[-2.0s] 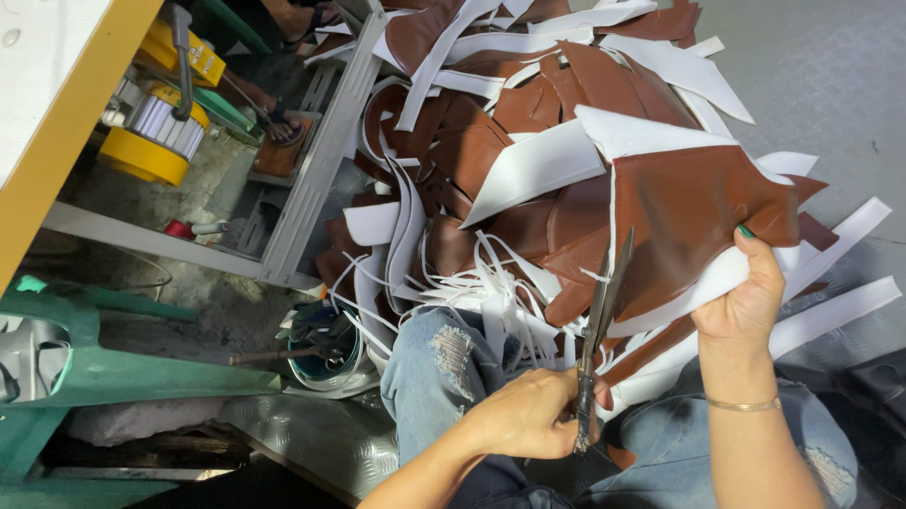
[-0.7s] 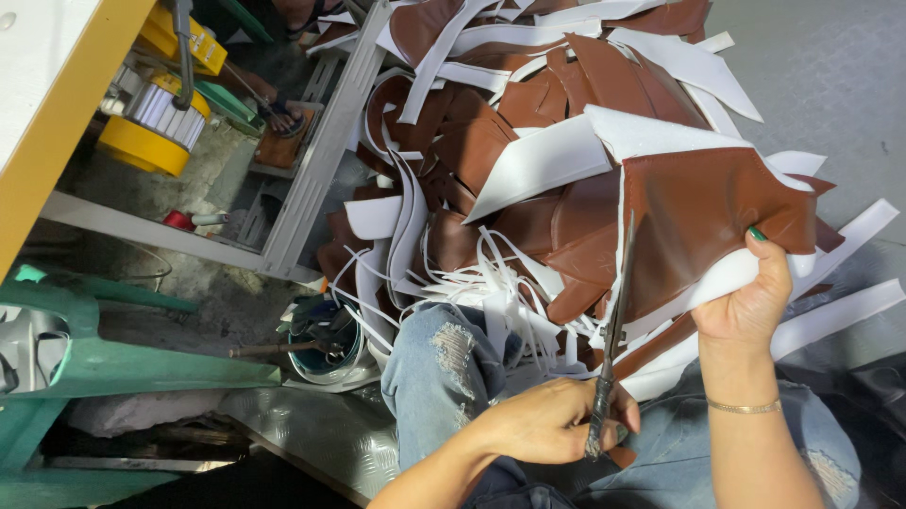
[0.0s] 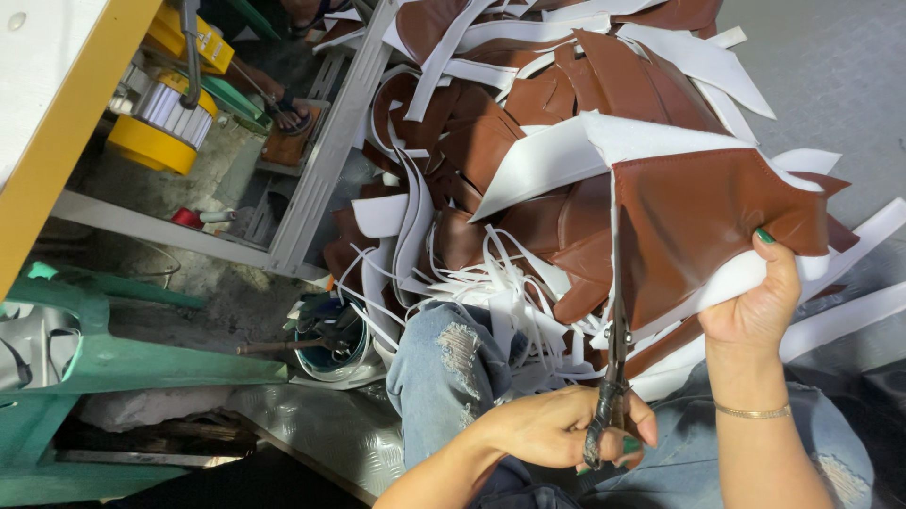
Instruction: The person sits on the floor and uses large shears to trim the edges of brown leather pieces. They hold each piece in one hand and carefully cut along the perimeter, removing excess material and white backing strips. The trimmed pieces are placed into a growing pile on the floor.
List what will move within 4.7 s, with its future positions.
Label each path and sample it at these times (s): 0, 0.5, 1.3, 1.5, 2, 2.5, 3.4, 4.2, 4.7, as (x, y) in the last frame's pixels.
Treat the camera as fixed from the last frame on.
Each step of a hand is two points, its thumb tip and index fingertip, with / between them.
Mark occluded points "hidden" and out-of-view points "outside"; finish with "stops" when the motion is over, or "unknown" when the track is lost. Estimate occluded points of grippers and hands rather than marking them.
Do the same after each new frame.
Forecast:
large metal shears: (616, 351) (606, 346) (586, 329) (587, 324) (585, 321) (537, 330) (579, 428) stops
brown leather piece with white backing: (704, 219) (694, 231) (679, 235) (679, 235) (673, 236) (711, 231) (709, 290) (701, 304) (691, 308)
left hand: (615, 453)/(640, 442) (609, 449)/(632, 442) (600, 415)/(620, 394) (601, 412)/(624, 396) (621, 383)/(630, 400) (578, 389)/(589, 400) outside outside outside
right hand: (759, 236)/(762, 192) (757, 239)/(762, 195) (747, 243)/(750, 201) (746, 242)/(748, 198) (743, 244)/(745, 199) (797, 239)/(812, 191) (779, 262)/(779, 223) (754, 280)/(750, 239) (735, 281)/(730, 241)

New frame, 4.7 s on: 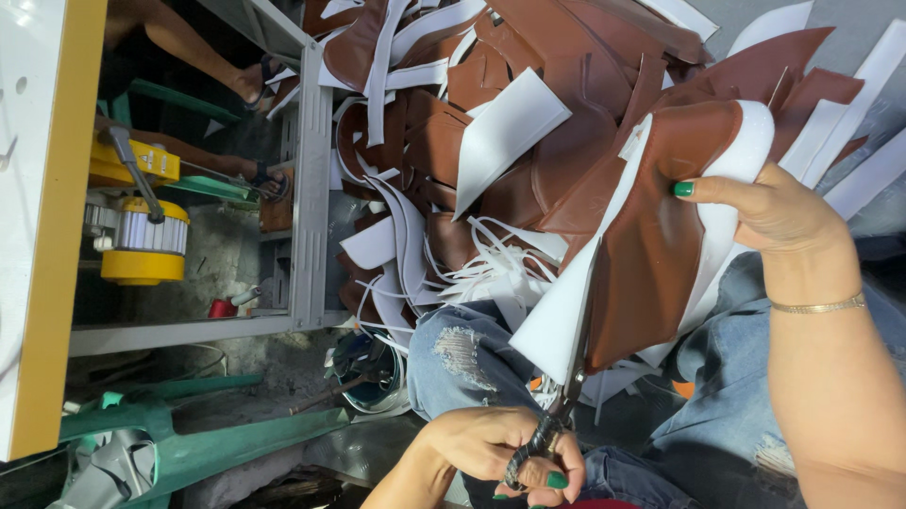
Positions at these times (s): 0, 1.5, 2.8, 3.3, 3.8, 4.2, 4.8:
large metal shears: (571, 389) (531, 349) (536, 341) (537, 325) (538, 320) (544, 321) (547, 318)
brown leather piece with white backing: (658, 233) (637, 220) (631, 223) (609, 225) (615, 231) (609, 211) (615, 214)
left hand: (550, 485)/(561, 495) (499, 416)/(487, 398) (508, 396)/(505, 381) (518, 387)/(507, 374) (520, 378)/(510, 348) (528, 381)/(512, 360) (534, 375)/(525, 362)
right hand: (690, 191)/(672, 151) (673, 251)/(650, 229) (660, 253)/(639, 228) (639, 259)/(617, 223) (659, 159)/(615, 153) (625, 184)/(625, 114) (630, 186)/(636, 109)

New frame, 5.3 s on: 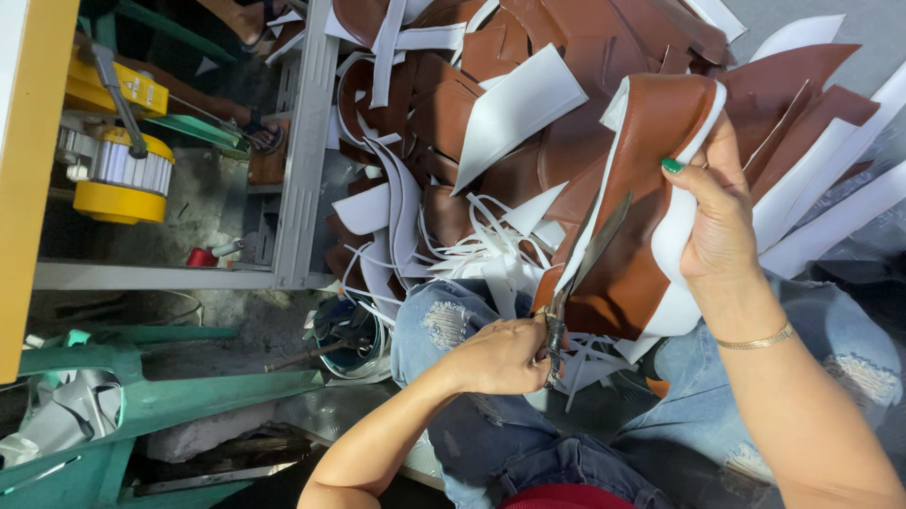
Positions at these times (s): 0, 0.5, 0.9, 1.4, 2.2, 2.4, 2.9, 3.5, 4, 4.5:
large metal shears: (559, 301) (566, 295) (563, 301) (572, 309) (580, 301) (578, 296) (582, 285) (582, 283) (579, 280) (582, 300)
brown leather piece with white backing: (648, 201) (650, 198) (663, 187) (654, 191) (652, 195) (649, 199) (645, 202) (639, 202) (631, 204) (658, 196)
left hand: (543, 359)/(552, 345) (548, 356)/(567, 346) (542, 362)/(541, 341) (552, 368)/(571, 356) (570, 373)/(583, 370) (570, 369)/(586, 363) (567, 361)/(582, 352) (571, 368)/(589, 362) (577, 356)/(590, 350) (557, 363)/(578, 359)
right hand: (669, 174)/(697, 90) (676, 173)/(698, 93) (682, 168)/(674, 132) (656, 174)/(670, 117) (662, 174)/(678, 118) (652, 179)/(666, 128) (647, 185)/(657, 135) (644, 186)/(656, 133) (637, 193)/(648, 141) (694, 131)/(643, 125)

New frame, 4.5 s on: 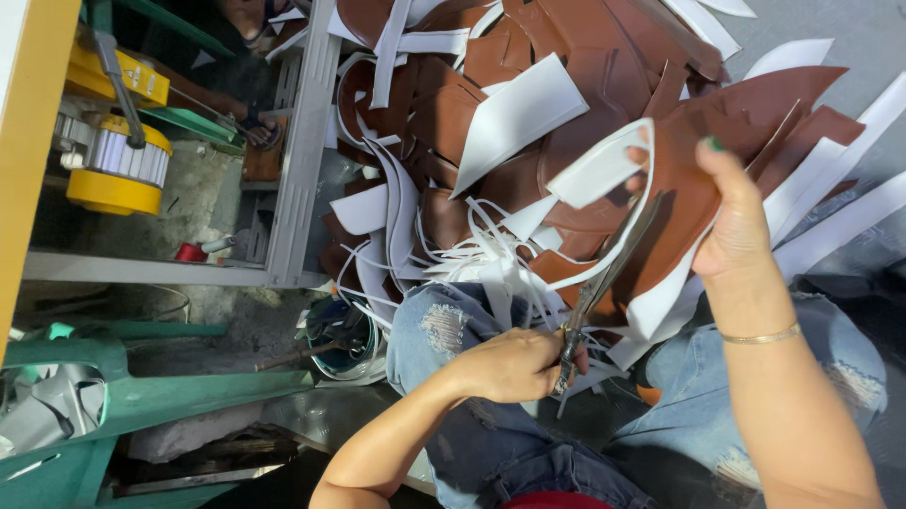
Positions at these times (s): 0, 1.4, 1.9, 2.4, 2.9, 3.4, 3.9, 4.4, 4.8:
large metal shears: (586, 304) (593, 300) (598, 290) (607, 292) (616, 283) (599, 306) (608, 300) (615, 292) (615, 288)
brown leather piece with white backing: (665, 205) (671, 199) (668, 200) (664, 203) (669, 196) (685, 177) (688, 179) (695, 175) (696, 175)
left hand: (560, 366)/(579, 362) (576, 377)/(594, 373) (580, 373)/(598, 367) (589, 384)/(609, 381) (605, 378)/(624, 377) (577, 377)/(596, 368) (590, 375)/(603, 360) (603, 371)/(614, 359) (590, 373)/(615, 367)
right hand: (705, 143)/(654, 135) (684, 175)/(689, 133) (677, 179)/(682, 138) (675, 187)/(670, 154) (669, 190)/(670, 145) (707, 158)/(698, 125) (708, 161)/(696, 150) (711, 164)/(708, 145) (709, 168)/(707, 144)

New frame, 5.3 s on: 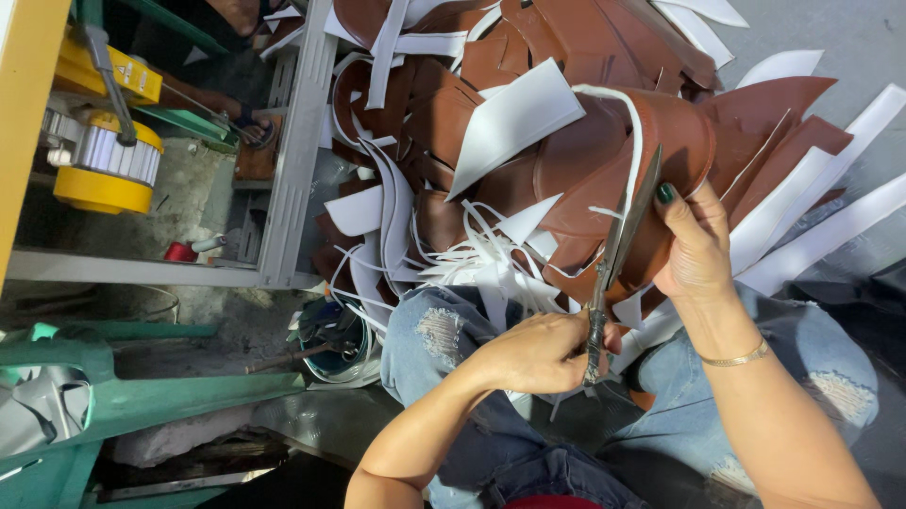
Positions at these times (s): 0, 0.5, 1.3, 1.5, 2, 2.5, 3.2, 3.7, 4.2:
large metal shears: (604, 280) (595, 290) (617, 291) (619, 291) (617, 290) (603, 301) (632, 302) (639, 295) (638, 281)
brown leather piece with white backing: (658, 191) (668, 206) (668, 183) (668, 182) (665, 181) (664, 181) (686, 174) (682, 175) (664, 180)
left hand: (600, 361)/(610, 345) (575, 359)/(590, 348) (609, 386)/(621, 377) (608, 387)/(623, 378) (610, 379)/(626, 371) (595, 362)/(599, 344) (624, 393)/(634, 390) (641, 386)/(654, 378) (644, 377)/(655, 361)
right hand: (668, 192)/(663, 166) (718, 173)/(673, 156) (678, 180)/(672, 154) (678, 181)/(670, 152) (668, 189)/(662, 162) (705, 180)/(686, 163) (696, 172)/(681, 173) (686, 187)/(671, 175) (676, 203)/(657, 178)

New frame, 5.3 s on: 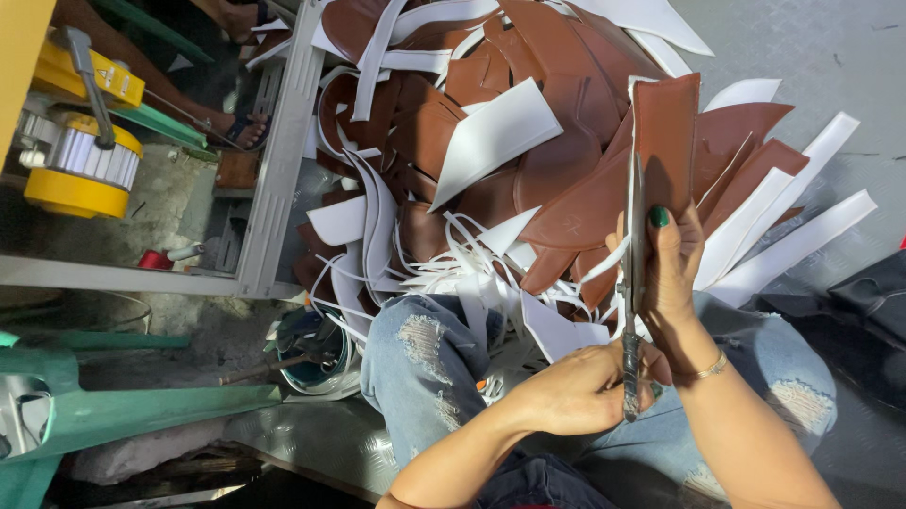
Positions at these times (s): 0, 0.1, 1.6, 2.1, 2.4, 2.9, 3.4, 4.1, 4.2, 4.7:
large metal shears: (631, 297) (632, 297) (483, 296) (642, 257) (652, 233) (629, 340) (693, 420) (708, 442) (712, 442) (713, 436)
brown leather piece with white backing: (658, 198) (658, 198) (616, 235) (715, 330) (722, 314) (731, 300) (737, 318) (761, 332) (764, 333) (754, 336)
left hand: (648, 398)/(660, 381) (650, 396)/(662, 380) (546, 321)/(555, 317) (698, 315)/(678, 318) (735, 271)/(719, 279) (661, 420)/(670, 401) outside/(706, 477) outside/(712, 501) outside/(722, 507) outside
right hand: (667, 216)/(648, 204) (665, 217)/(647, 206) (637, 235)/(617, 222) (753, 297)/(748, 295) (744, 318)/(678, 339) (774, 278)/(757, 255) (785, 305)/(760, 268) (804, 317)/(779, 291) (808, 318)/(781, 299) (788, 316)/(773, 292)

